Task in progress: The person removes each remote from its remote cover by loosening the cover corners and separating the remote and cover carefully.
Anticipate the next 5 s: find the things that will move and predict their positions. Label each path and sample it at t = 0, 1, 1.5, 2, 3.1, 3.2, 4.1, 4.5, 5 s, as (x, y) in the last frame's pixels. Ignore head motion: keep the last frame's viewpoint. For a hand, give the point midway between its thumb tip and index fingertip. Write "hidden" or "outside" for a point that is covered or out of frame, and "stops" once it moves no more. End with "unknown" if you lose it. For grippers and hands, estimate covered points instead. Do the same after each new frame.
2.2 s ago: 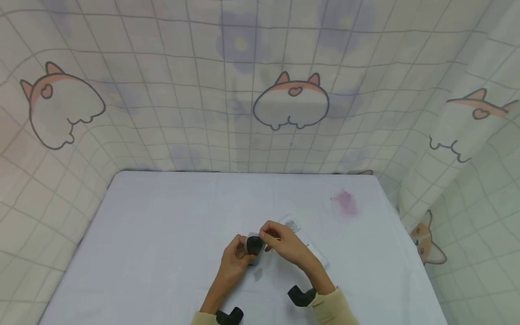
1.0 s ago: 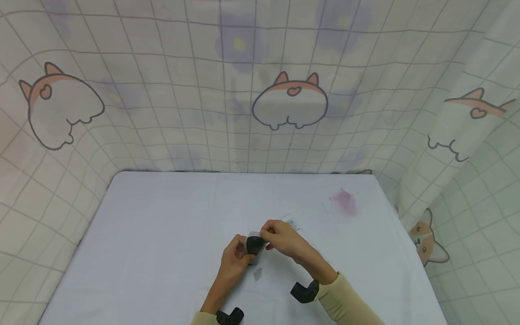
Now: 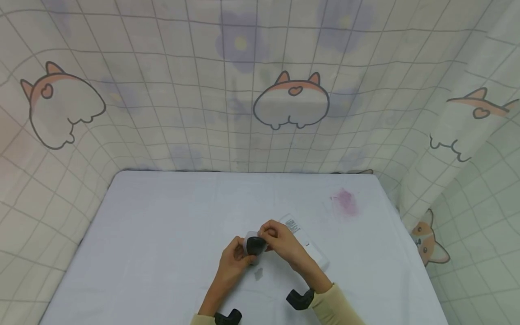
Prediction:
black remote control: (255, 248) (252, 246) (253, 240) stops
left hand: (254, 249) (245, 239) (246, 232) (246, 229) (246, 233) (246, 233) (245, 234) stops

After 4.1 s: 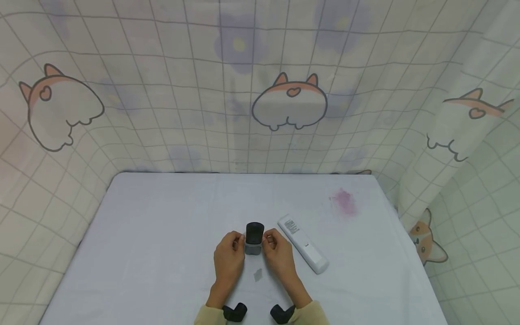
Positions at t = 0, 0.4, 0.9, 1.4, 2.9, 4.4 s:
black remote control: (254, 237) (254, 239) (254, 239) (254, 240) (255, 262) (262, 275)
right hand: (262, 235) (263, 237) (263, 239) (263, 240) (258, 243) (253, 245)

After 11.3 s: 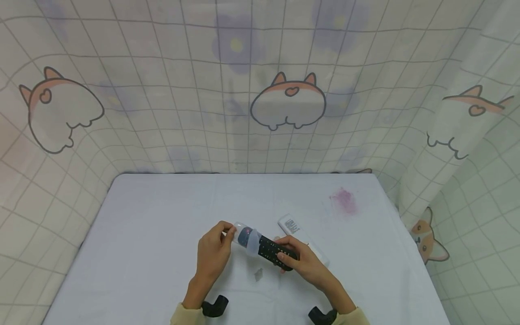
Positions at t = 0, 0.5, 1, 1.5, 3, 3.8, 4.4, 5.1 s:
translucent silicone remote cover: (248, 238) (245, 236) (245, 235) (245, 236) (240, 236) (240, 229) (237, 232) (239, 234)
left hand: (236, 227) (234, 225) (236, 221) (236, 223) (231, 222) stops

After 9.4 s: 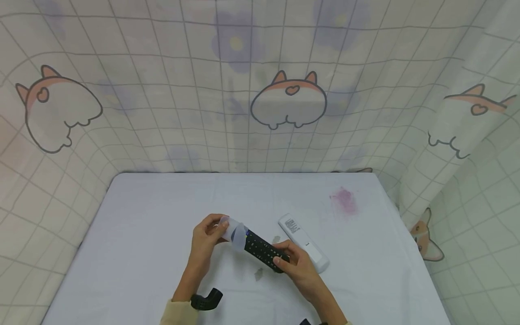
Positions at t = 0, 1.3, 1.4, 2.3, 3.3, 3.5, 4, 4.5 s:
black remote control: (261, 249) (261, 250) (261, 250) (260, 251) (265, 254) (265, 255) (265, 260) (268, 263)
translucent silicone remote cover: (234, 231) (232, 228) (232, 228) (231, 227) (217, 218) (211, 214) (204, 202) (208, 197)
left hand: (230, 218) (232, 220) (232, 220) (229, 219) (213, 210) (207, 207) (200, 196) (204, 192)
right hand: (271, 250) (270, 251) (269, 251) (269, 253) (276, 256) (275, 257) (274, 261) (276, 264)

